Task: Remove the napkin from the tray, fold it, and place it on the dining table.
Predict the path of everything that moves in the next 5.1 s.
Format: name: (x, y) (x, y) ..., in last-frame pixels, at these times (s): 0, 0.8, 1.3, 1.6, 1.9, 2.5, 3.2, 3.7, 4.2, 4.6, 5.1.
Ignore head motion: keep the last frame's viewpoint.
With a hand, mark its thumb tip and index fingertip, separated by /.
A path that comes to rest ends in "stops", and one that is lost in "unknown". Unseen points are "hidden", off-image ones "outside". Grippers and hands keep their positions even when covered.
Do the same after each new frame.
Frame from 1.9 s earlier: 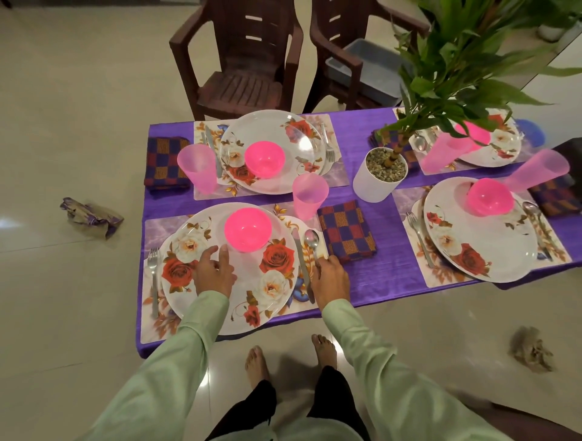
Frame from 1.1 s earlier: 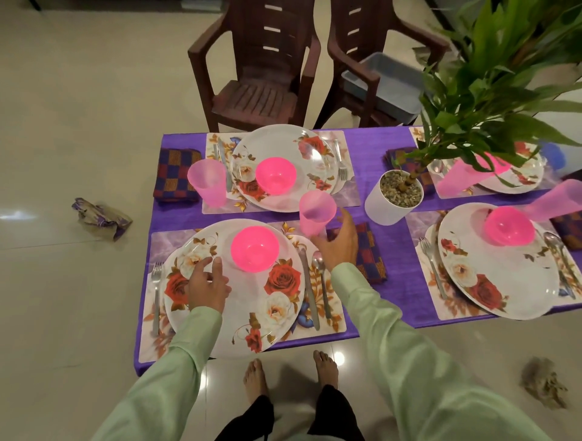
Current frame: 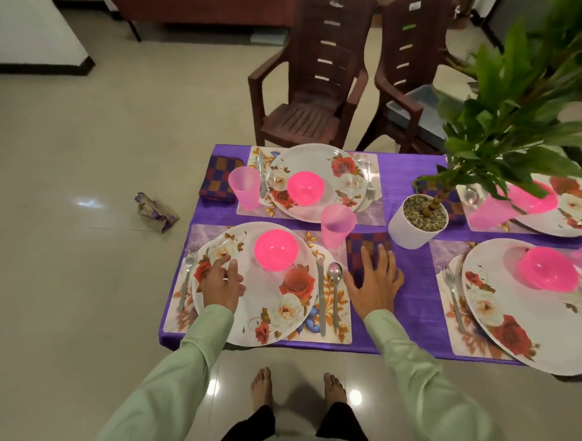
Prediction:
left hand: (232, 260)/(230, 258) (121, 277)/(129, 271) (91, 214)/(98, 211) (117, 159)/(123, 158) (152, 105)/(158, 105) (243, 63)/(247, 63) (313, 102)/(314, 107) (333, 140)/(332, 144) (340, 145)/(339, 152) (356, 156)/(358, 164) (357, 165)/(365, 174)
right hand: (345, 268)/(364, 250) (203, 258)/(201, 249) (146, 207)/(147, 199) (161, 157)/(164, 150) (186, 111)/(194, 108) (253, 80)/(262, 80) (297, 119)/(305, 122) (282, 145)/(287, 148) (283, 156)/(284, 163) (277, 160)/(269, 169) (277, 166)/(269, 174)

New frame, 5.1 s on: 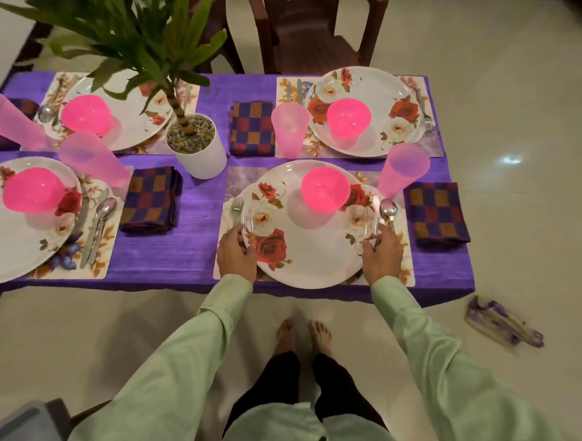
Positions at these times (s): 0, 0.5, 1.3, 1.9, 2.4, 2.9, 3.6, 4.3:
left hand: (250, 244)/(243, 226) (254, 241)/(245, 224) (233, 221)/(230, 225) (233, 220)/(229, 224) (290, 198)/(287, 201) (311, 186)/(306, 188) (302, 200)/(303, 203) (302, 203)/(304, 206)
right hand: (368, 241)/(377, 225) (367, 245)/(377, 230) (370, 239)/(382, 228) (367, 241)/(377, 227) (370, 237)/(382, 227) (385, 243)/(386, 230) (385, 240)/(388, 232) (397, 228)/(397, 230)

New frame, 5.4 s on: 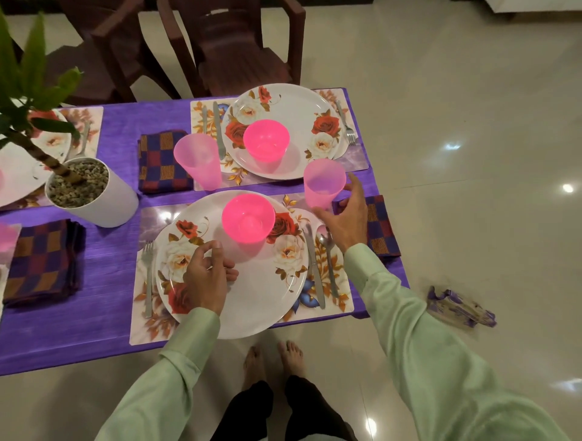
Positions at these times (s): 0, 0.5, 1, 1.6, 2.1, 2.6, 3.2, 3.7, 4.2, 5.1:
checkered folded napkin: (379, 227) (358, 212) (358, 206) (358, 222) stops
left hand: (216, 241)/(221, 244) (221, 247)/(226, 247) (203, 258)/(213, 247) (59, 283)/(69, 268) outside outside outside outside outside outside
right hand: (313, 207)/(347, 177) (348, 235)/(356, 213) (347, 228)/(357, 208) (138, 253)/(133, 241) outside outside outside outside/(3, 340) outside outside

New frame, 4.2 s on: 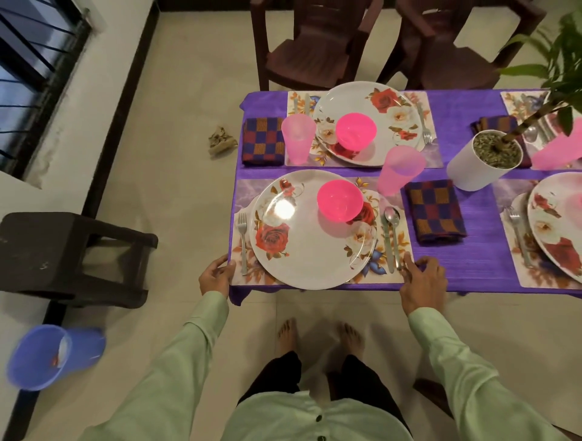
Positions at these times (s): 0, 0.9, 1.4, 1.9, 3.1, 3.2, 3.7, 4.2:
steel spoon: (394, 229) (394, 229) (394, 229) (394, 229) (394, 229) (394, 229) (395, 216) (400, 214)
left hand: (234, 265)/(231, 258) (246, 244)/(242, 242) (244, 235)/(243, 230) (256, 234)/(247, 231) (317, 195)/(315, 197) (317, 191)/(316, 194) (312, 197)/(308, 205) (304, 198)/(303, 202)
right hand: (409, 285)/(411, 261) (367, 251)/(378, 241) (363, 252)/(370, 242) (365, 250)/(370, 240) (389, 243)/(392, 235) (388, 244)/(387, 236) (382, 246)/(380, 230) (400, 232)/(403, 231)

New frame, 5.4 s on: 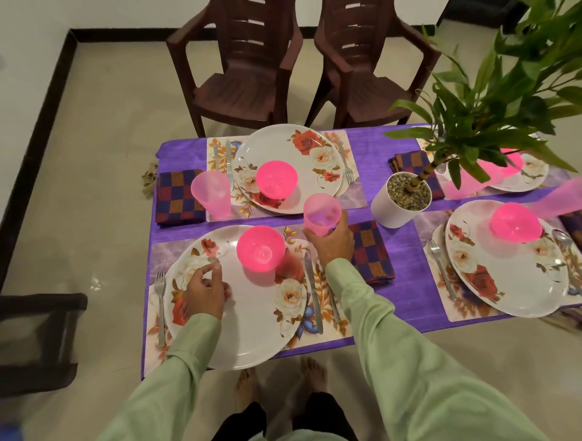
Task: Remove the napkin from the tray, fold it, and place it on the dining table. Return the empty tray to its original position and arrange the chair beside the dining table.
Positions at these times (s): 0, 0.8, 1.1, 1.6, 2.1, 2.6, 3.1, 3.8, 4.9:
checkered folded napkin: (371, 253) (352, 237) (354, 237) (358, 244) (358, 244) (358, 244) (358, 244) (358, 244) hidden
left hand: (214, 262)/(216, 267) (218, 279)/(219, 278) (223, 283)/(220, 277) (237, 279)/(235, 270) (198, 256)/(200, 251) (181, 214)/(188, 207) (211, 230)/(226, 221) outside outside
right hand: (303, 230)/(336, 210) (345, 260)/(357, 241) (349, 259)/(360, 241) (312, 262)/(308, 249) (271, 248)/(264, 227) (253, 242)/(260, 224) (287, 293)/(306, 272) outside outside

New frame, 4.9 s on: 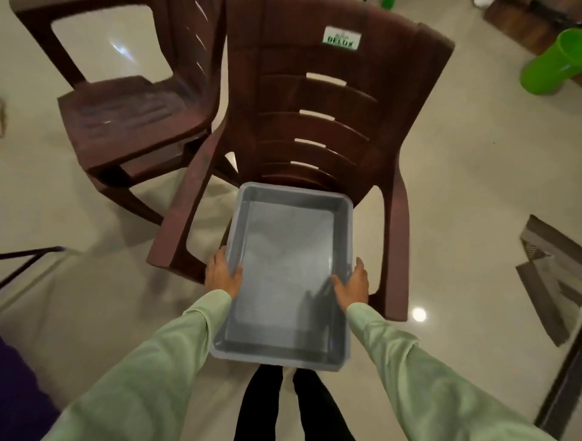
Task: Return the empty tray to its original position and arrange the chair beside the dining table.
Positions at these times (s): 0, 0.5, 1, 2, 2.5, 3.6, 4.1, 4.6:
grey plastic tray: (286, 275) (287, 273) (323, 283) outside outside outside outside outside
left hand: (240, 270)/(223, 253) (233, 261)/(224, 251) (221, 242)/(206, 220) outside outside outside outside outside
right hand: (333, 279)/(358, 261) (347, 269)/(352, 264) (414, 276)/(428, 265) outside outside outside outside outside

